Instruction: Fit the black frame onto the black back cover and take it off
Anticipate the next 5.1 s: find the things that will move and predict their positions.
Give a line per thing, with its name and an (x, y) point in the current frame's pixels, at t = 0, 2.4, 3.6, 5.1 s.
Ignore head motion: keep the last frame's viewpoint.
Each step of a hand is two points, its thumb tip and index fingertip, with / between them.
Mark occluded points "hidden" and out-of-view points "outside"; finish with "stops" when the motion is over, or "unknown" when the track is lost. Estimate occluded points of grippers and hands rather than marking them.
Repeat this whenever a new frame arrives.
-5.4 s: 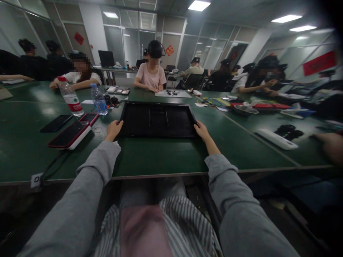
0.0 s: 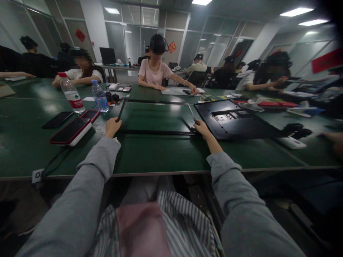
black rectangular frame: (156, 116) (157, 90) (165, 101) (162, 115)
black plastic back cover: (233, 120) (233, 119) (163, 116) (163, 116)
left hand: (121, 122)/(122, 123) (131, 115)/(125, 118) (135, 120)/(128, 119) (126, 119)/(125, 116)

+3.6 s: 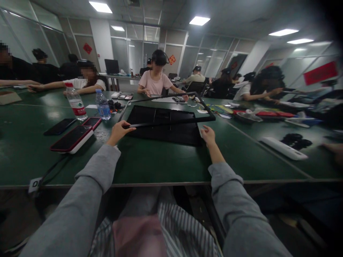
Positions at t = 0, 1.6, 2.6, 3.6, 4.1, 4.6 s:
black rectangular frame: (165, 110) (162, 123) (157, 125) stops
black plastic back cover: (163, 125) (163, 125) (157, 126) stops
left hand: (135, 128)/(129, 127) (127, 126)/(126, 124) (122, 127)/(118, 127) (125, 125)/(121, 119) unknown
right hand: (199, 125)/(200, 124) (197, 134)/(198, 127) (193, 131)/(193, 126) stops

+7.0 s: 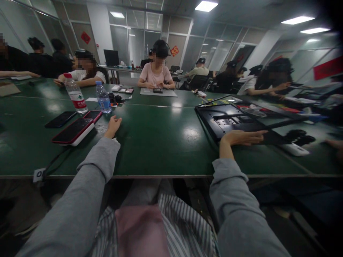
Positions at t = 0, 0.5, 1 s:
left hand: (121, 119)/(117, 116) (128, 120)/(122, 115) (133, 134)/(133, 127)

